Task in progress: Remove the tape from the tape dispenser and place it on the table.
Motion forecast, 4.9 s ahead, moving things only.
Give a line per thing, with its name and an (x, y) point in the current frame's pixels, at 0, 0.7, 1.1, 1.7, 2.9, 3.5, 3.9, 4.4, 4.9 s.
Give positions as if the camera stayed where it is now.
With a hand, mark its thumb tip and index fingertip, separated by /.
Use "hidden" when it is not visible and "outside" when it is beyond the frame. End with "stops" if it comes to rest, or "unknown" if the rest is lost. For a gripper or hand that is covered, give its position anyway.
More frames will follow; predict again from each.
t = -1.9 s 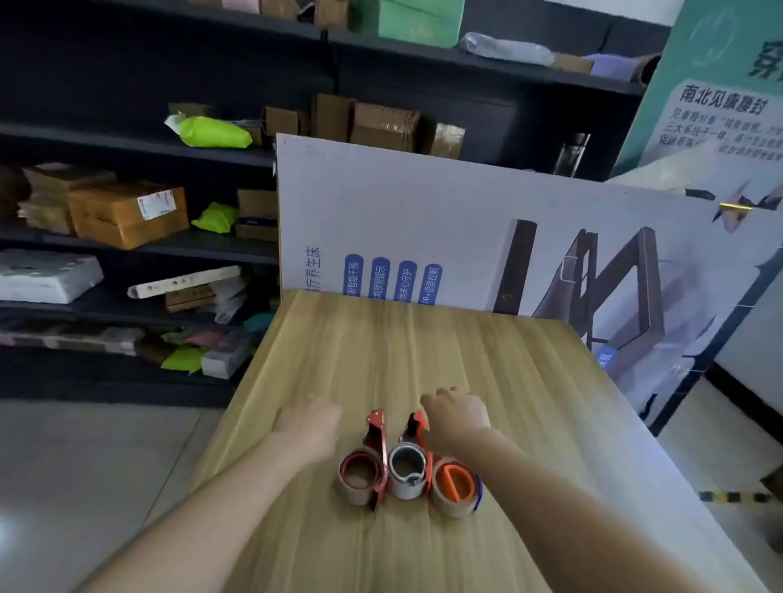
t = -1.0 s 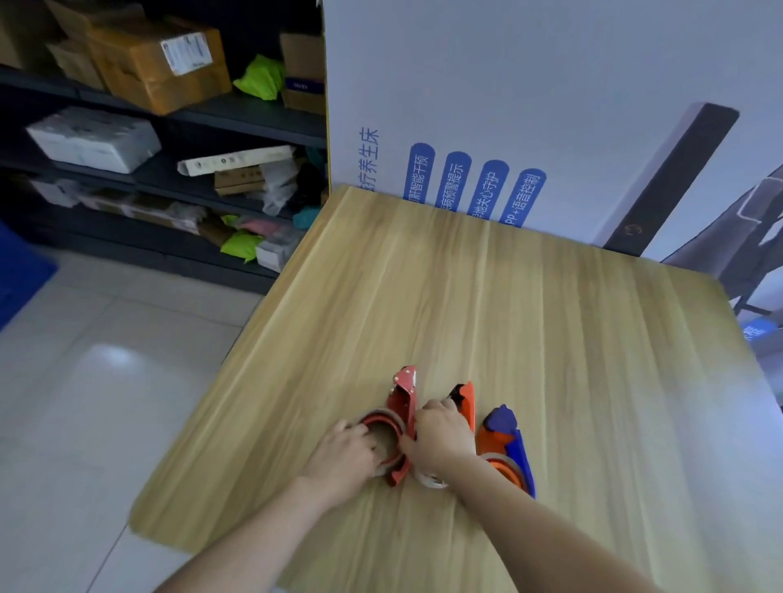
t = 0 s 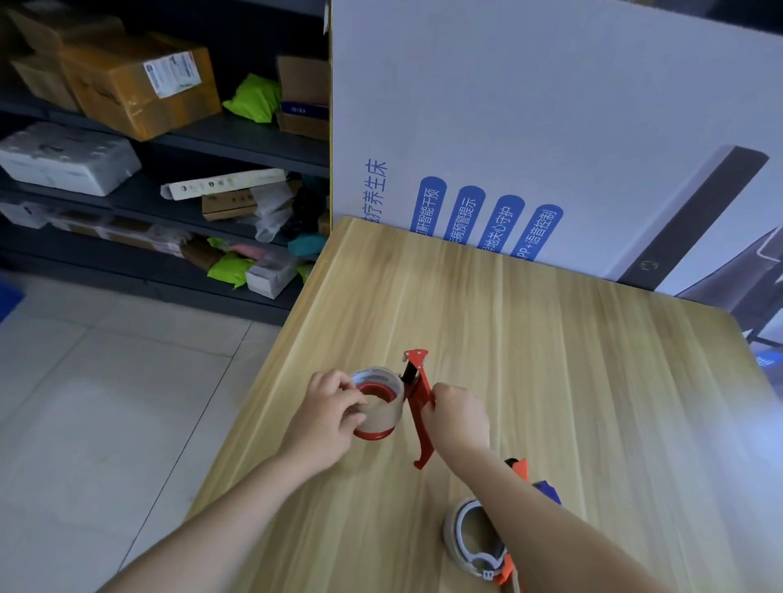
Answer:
red tape dispenser: (414, 406) (399, 389) (397, 401) (376, 509) (384, 534) stops
orange and grey tape dispenser: (495, 526) (495, 526) (495, 526) (495, 526) (493, 462) (518, 424) (534, 405) (529, 384) (520, 389)
thin tan tape roll with blue-white core: (376, 401) (352, 333) (359, 329) stops
thin white tape roll: (472, 539) (472, 539) (472, 539) (472, 539) (480, 486) (505, 447) (524, 422) (510, 397) (504, 414)
left hand: (361, 410)/(363, 407) (352, 353)/(358, 339) (358, 392)/(370, 386) (337, 495)/(355, 488) (497, 506)/(482, 491) (509, 463)/(504, 450) (551, 436)/(503, 395) (575, 424)/(506, 362) (532, 459)/(504, 359)
right hand: (429, 387)/(439, 417) (423, 392)/(424, 403) (415, 405)/(418, 404) (387, 520)/(403, 530) (506, 462)/(509, 492) (526, 429)/(512, 440) (547, 428)/(532, 418) (535, 416)/(524, 405) (534, 402)/(525, 404)

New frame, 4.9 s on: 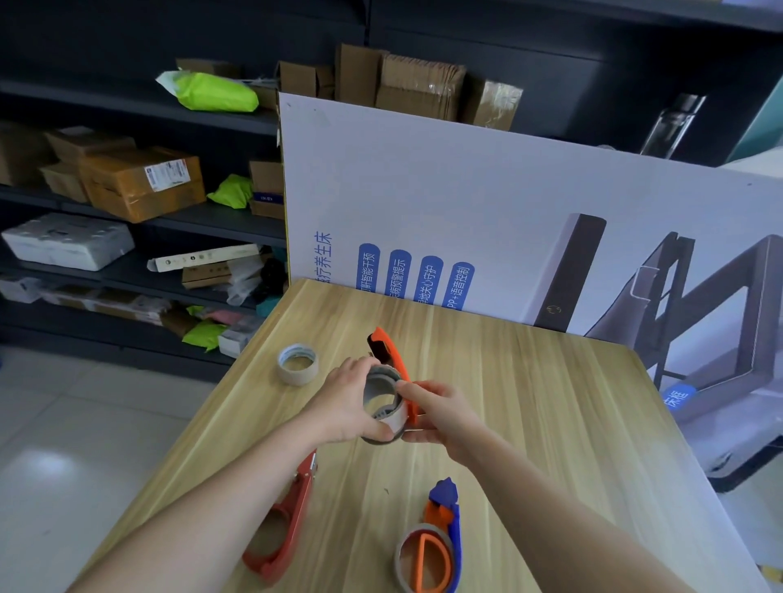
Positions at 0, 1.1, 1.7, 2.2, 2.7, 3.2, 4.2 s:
orange and grey tape dispenser: (393, 381) (401, 402) (386, 462) (385, 434) (374, 473) (366, 515) (361, 513)
blue and orange tape dispenser: (438, 536) (438, 536) (438, 536) (438, 536) (438, 536) (440, 546) (466, 520)
thin white tape roll: (383, 403) (348, 370) (359, 418) (373, 378) stops
thin tan tape roll with red core: (425, 559) (425, 559) (425, 559) (425, 559) (425, 559) (426, 565) (457, 512)
left hand: (394, 431)/(381, 360) (371, 388)/(334, 344) (357, 419)/(363, 424) (368, 397)/(374, 394) (374, 451)/(367, 464) (391, 485)/(378, 491) (454, 501)/(448, 509)
right hand: (394, 385)/(398, 395) (399, 404)/(412, 408) (386, 449)/(406, 455) (395, 432)/(402, 435) (385, 485)/(394, 486) (433, 504)/(440, 494) (476, 508)/(478, 507)

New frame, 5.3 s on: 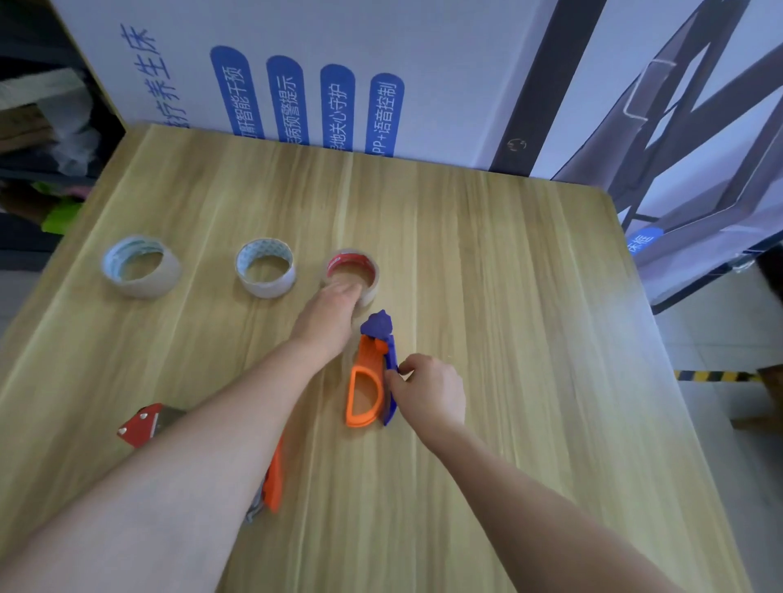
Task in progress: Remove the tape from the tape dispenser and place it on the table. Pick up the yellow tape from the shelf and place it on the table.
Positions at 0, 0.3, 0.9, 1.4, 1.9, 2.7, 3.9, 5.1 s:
blue and orange tape dispenser: (373, 370) (377, 376) (367, 484) (356, 571) hidden hidden hidden hidden
left hand: (338, 309)/(356, 288) (372, 340)/(379, 317) (355, 443)/(361, 404) (158, 556)/(171, 514) outside unknown
right hand: (395, 369)/(398, 369) (402, 378)/(406, 386) (383, 479)/(403, 487) (294, 530)/(297, 482) outside unknown

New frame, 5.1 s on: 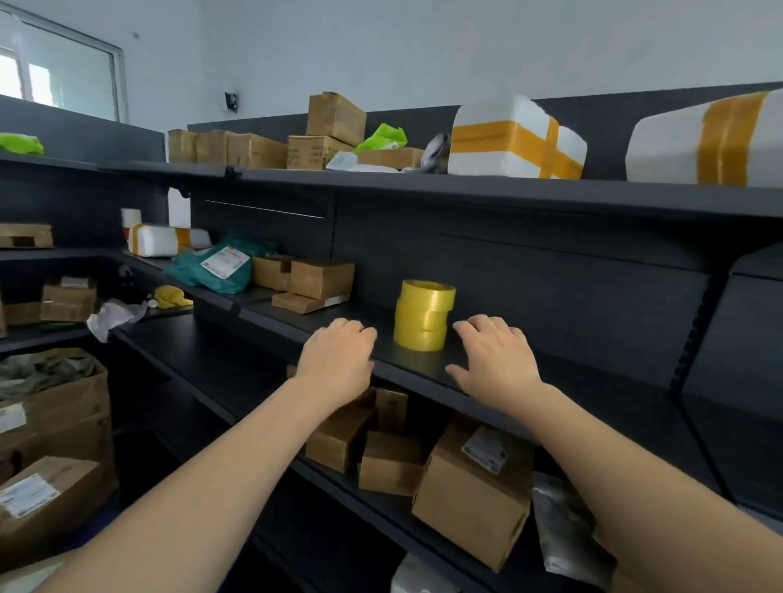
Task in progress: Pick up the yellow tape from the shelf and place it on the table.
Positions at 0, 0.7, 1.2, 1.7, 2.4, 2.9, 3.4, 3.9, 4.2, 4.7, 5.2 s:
yellow tape roll: (427, 296) (424, 293) (424, 298) (430, 291) (420, 302) (425, 296) (481, 303) outside hidden hidden hidden
stack of two yellow tape rolls: (421, 329) (418, 330) (419, 333) (422, 322) (421, 335) (422, 333) (464, 342) outside hidden hidden hidden
left hand: (375, 357)/(375, 331) (405, 282)/(398, 289) (405, 271)/(402, 293) (410, 285)/(418, 286) (418, 316)/(407, 298) (405, 297)/(406, 288) (451, 317)/(455, 293) (716, 524)/(699, 457) unknown
right hand: (444, 363)/(455, 326) (429, 283)/(444, 294) (443, 278)/(455, 295) (445, 292)/(441, 295) (427, 304)/(447, 306) (443, 304)/(452, 300) (506, 332)/(517, 311) outside unknown

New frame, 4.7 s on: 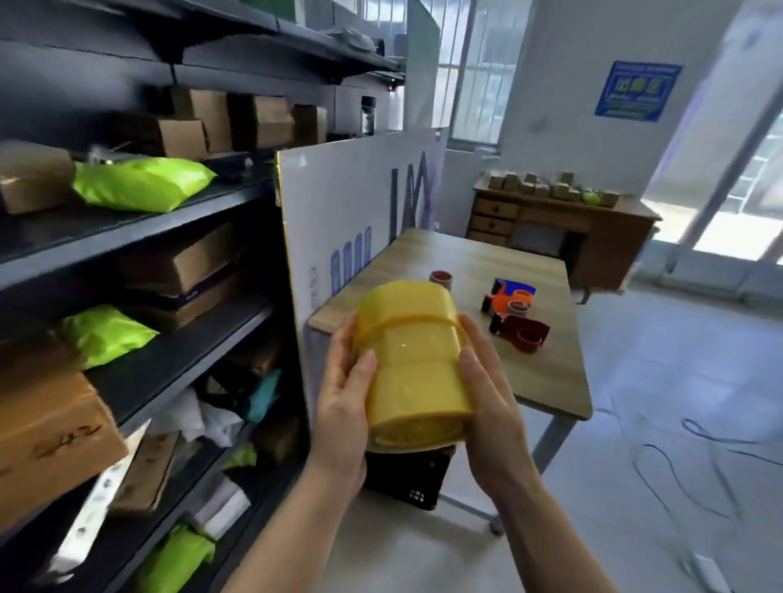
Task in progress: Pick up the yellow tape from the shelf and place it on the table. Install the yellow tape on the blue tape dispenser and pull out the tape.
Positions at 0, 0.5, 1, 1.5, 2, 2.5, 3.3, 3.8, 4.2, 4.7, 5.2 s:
yellow tape roll: (406, 306) (562, 263) (649, 259) (625, 250) (585, 240) (558, 235) (525, 248) (521, 241) (521, 222) (534, 200) (550, 193)
stack of two yellow tape rolls: (416, 386) (568, 303) (664, 290) (639, 269) (604, 253) (578, 242) (530, 244) stops
left hand: (368, 345)/(358, 304) (540, 280)/(526, 257) (627, 273)/(618, 257) (613, 258)/(603, 251) (578, 246)/(569, 245) (555, 238)/(549, 239) (512, 241)/(517, 250) (516, 240)/(507, 240) (512, 222)/(506, 222) (545, 183)/(520, 194) (557, 173)/(534, 185)
right hand: (462, 349)/(460, 306) (602, 286)/(598, 268) (682, 272)/(676, 260) (648, 255)/(643, 250) (603, 238)/(594, 241) (570, 229)/(561, 236) (518, 225)/(518, 247) (518, 231)/(513, 240) (526, 210)/(513, 211) (525, 198)/(528, 200) (545, 183)/(543, 195)

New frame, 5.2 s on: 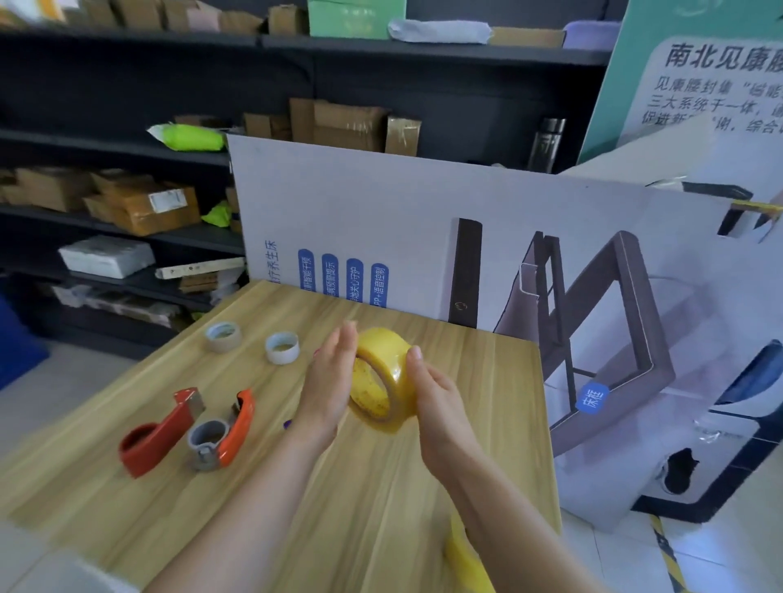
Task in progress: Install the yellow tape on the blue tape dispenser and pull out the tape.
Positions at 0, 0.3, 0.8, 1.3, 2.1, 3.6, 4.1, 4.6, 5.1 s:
yellow tape roll: (380, 379) (311, 358) (175, 325) (157, 316) (189, 304) (185, 318) (225, 331) (254, 357) (261, 395)
left hand: (353, 316)/(361, 318) (300, 310)/(304, 309) (147, 287)/(191, 283) (137, 267)/(193, 300) (197, 303)/(212, 258) (188, 288)/(205, 284) (229, 287)/(228, 294) (245, 331)/(249, 340) (252, 390)/(252, 383)
right hand: (408, 349)/(380, 369) (326, 342)/(305, 342) (165, 306)/(166, 298) (148, 301)/(137, 289) (194, 285)/(173, 287) (169, 290)/(186, 295) (221, 292)/(254, 290) (235, 343)/(269, 328) (236, 398)/(256, 396)

